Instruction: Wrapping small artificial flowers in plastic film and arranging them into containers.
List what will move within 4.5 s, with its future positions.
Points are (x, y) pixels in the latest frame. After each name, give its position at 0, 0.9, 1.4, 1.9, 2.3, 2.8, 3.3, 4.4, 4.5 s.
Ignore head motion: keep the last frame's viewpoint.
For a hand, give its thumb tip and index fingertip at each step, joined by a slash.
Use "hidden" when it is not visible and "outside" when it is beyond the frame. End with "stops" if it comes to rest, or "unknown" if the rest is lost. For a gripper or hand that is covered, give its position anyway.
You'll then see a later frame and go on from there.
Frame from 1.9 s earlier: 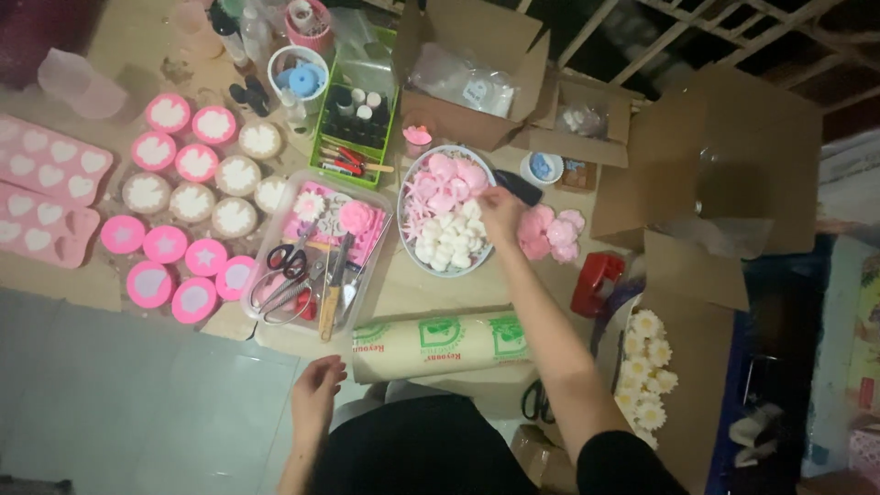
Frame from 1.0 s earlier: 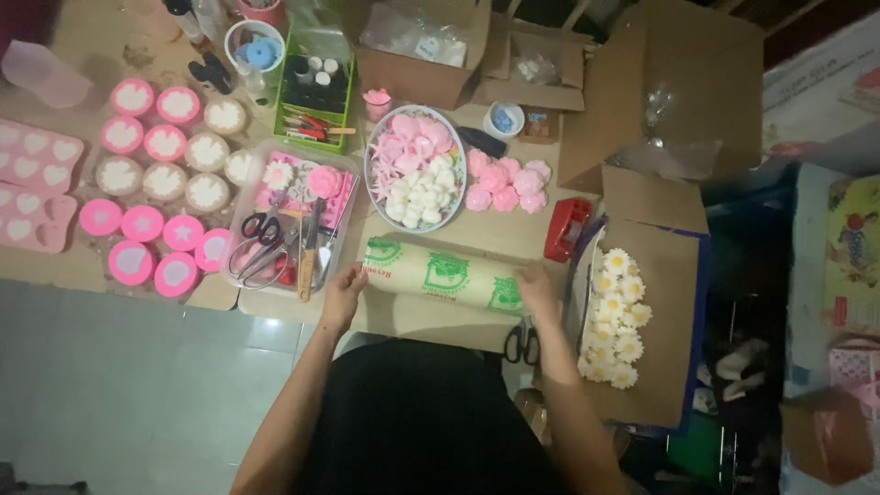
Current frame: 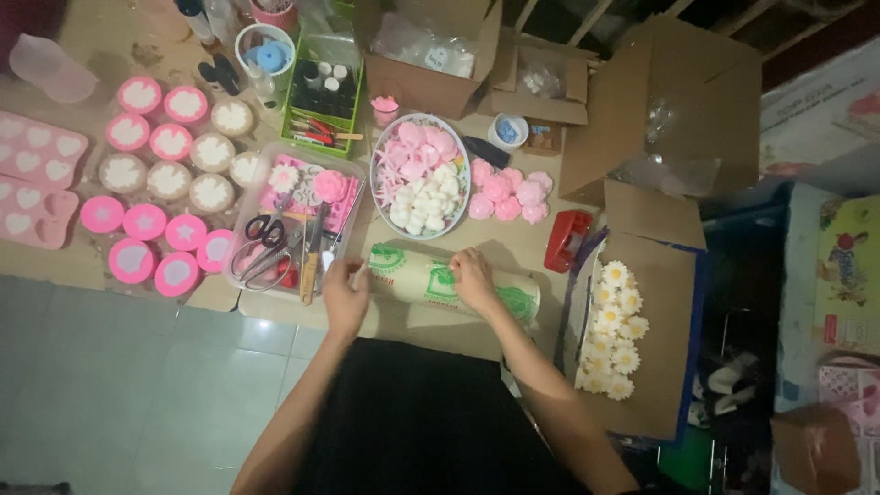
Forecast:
roll of plastic film with green print: (451, 283) (452, 280) (450, 267) (442, 261) (438, 260) (458, 270) stops
pale pink star-shaped flower: hidden hidden hidden hidden (381, 186) (454, 229) (441, 248) stops
left hand: (368, 273)/(362, 264) (433, 258)/(436, 255) (430, 265)/(431, 258) (433, 272)/(431, 267) (431, 262)/(431, 257) (439, 243)/(442, 240) (442, 236)/(441, 230) stops
right hand: (456, 270)/(455, 265) (460, 266)/(460, 262) (463, 256)/(460, 247) (382, 199)/(385, 179) (383, 195)/(386, 182) (456, 237)/(448, 227) (456, 249)/(442, 244) (448, 259)/(451, 230) (446, 257)/(451, 224)

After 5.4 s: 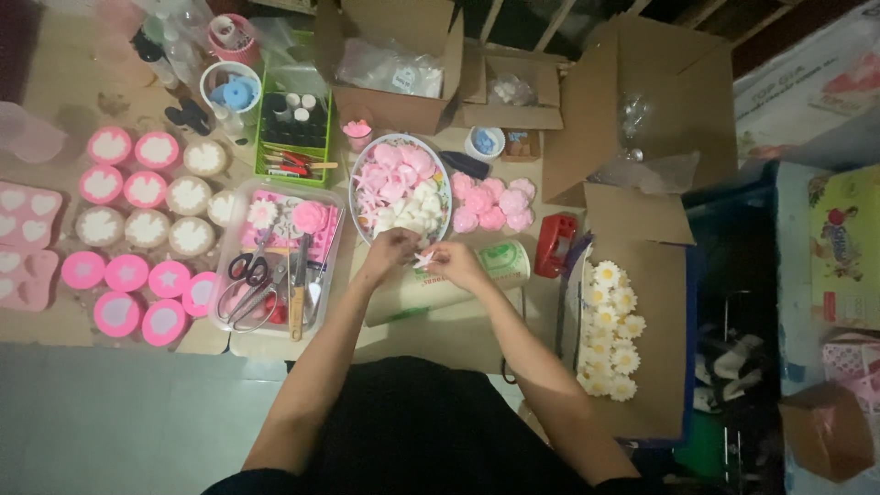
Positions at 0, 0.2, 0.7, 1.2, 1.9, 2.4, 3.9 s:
large black-handled scissors: (512, 356) (512, 356) (512, 356) (516, 355) (472, 328) (500, 310) (462, 315)
pale pink star-shaped flower: (424, 257) (424, 254) (425, 255) (428, 259) (428, 257) (426, 251) (418, 215)
left hand: (418, 245)/(421, 245) (425, 263)/(425, 250) (426, 269)/(426, 263) (426, 262)/(425, 260) (425, 259)/(424, 259) (422, 262)/(423, 257) (420, 220)/(419, 219)
right hand: (425, 268)/(422, 254) (424, 264)/(425, 254) (472, 273)/(476, 256) (505, 383)/(520, 375) (485, 323)/(462, 353) (496, 331)/(525, 315) (459, 333)/(465, 322)

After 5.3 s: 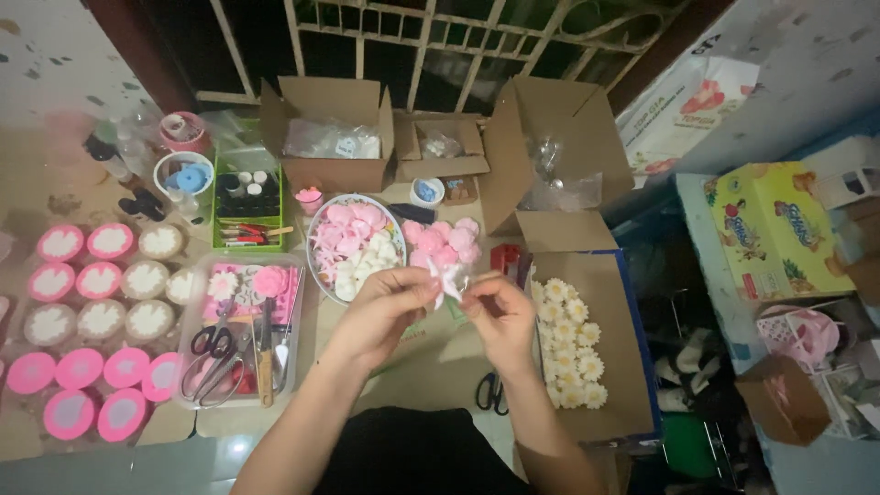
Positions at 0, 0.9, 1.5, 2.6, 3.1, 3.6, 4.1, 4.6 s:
pale pink star-shaped flower: (445, 279) (428, 282) (430, 291) (432, 304) (432, 295) (433, 300) (448, 337) (447, 360)
left hand: (433, 287)/(436, 287) (428, 297)/(429, 287) (436, 306)/(427, 290) (429, 318)/(426, 305) (428, 305)/(431, 298) (426, 301)/(435, 297) (441, 333)/(446, 339) (439, 349)/(457, 348)
right hand: (461, 301)/(469, 298) (452, 321)/(454, 289) (452, 296)/(463, 288) (463, 289)/(462, 293) (470, 308)/(457, 299) (460, 320)/(461, 320) (452, 328)/(460, 323) (459, 353)/(455, 336)

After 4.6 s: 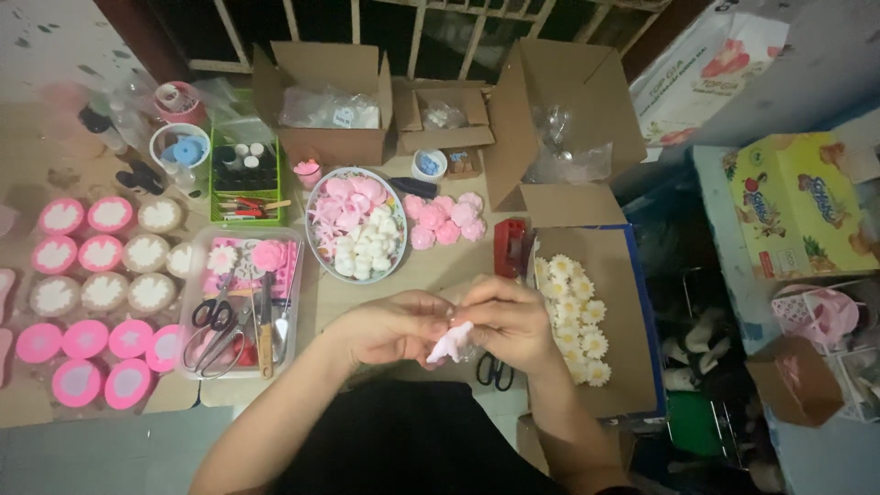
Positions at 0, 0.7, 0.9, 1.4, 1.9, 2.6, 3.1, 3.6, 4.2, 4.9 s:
pale pink star-shaped flower: (450, 341) (445, 341) (448, 343) (440, 299) (449, 303) (439, 291) (441, 286) (440, 292) (435, 290) (440, 296)
left hand: (441, 330)/(461, 328) (437, 325)/(453, 316) (438, 328)/(450, 316) (437, 309)/(436, 286) (447, 310)/(445, 292) (443, 303)/(437, 253) (446, 302)/(435, 238) (448, 303)/(415, 237) (448, 304)/(410, 239) (448, 308)/(433, 262)
right hand: (462, 335)/(458, 317) (469, 333)/(455, 320) (475, 327)/(454, 319) (470, 317)/(478, 316) (463, 301)/(463, 296) (475, 308)/(466, 299) (461, 300)/(459, 297) (459, 311)/(468, 264) (464, 278)/(461, 279) (456, 289)/(445, 283)

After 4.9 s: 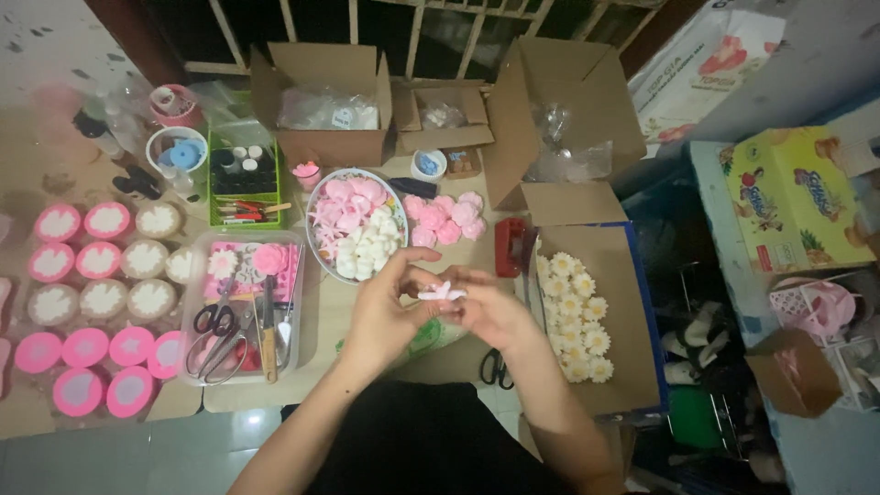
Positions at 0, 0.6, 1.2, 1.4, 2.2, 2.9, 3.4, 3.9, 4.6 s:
left hand: (450, 305)/(434, 258) (432, 297)/(415, 243) (437, 300)/(415, 245) (438, 306)/(422, 252) (438, 316)/(437, 263) (445, 312)/(441, 235) (441, 296)/(411, 222) (445, 315)/(440, 243) (434, 291)/(412, 228)
right hand: (456, 285)/(445, 280) (464, 280)/(445, 279) (460, 295)/(458, 287) (458, 296)/(456, 294) (444, 308)/(436, 308) (451, 304)/(452, 293) (456, 299)/(458, 272) (467, 287)/(462, 286) (447, 288)/(445, 281)

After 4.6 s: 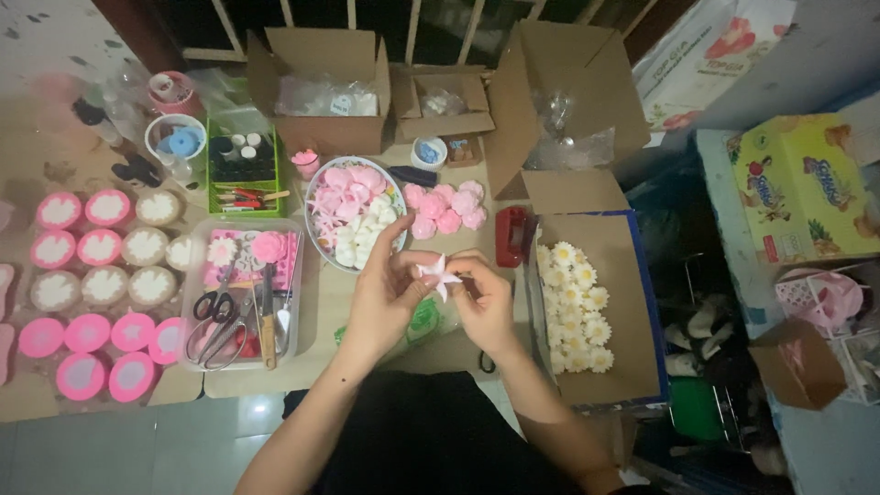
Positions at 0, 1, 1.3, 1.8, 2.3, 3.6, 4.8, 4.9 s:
roll of plastic film with green print: (424, 322) (424, 322) (424, 322) (424, 322) (420, 321) (417, 308) (411, 290) (408, 289)
pale pink star-shaped flower: (439, 275) (359, 254) (339, 193) hidden hidden hidden hidden hidden
left hand: (434, 284)/(413, 219) (377, 266)/(361, 244) (348, 206)/(344, 187) (335, 208)/(329, 194) (330, 343)/(344, 350) (343, 298)/(329, 289) (339, 279)/(339, 277) (339, 286)/(338, 282)
right hand: (448, 280)/(446, 273) (441, 308)/(444, 300) (474, 319)/(474, 309) (497, 300)/(500, 294) (481, 276)/(485, 274) (370, 289)/(371, 285) (377, 275)/(378, 277) (372, 265)/(374, 265)

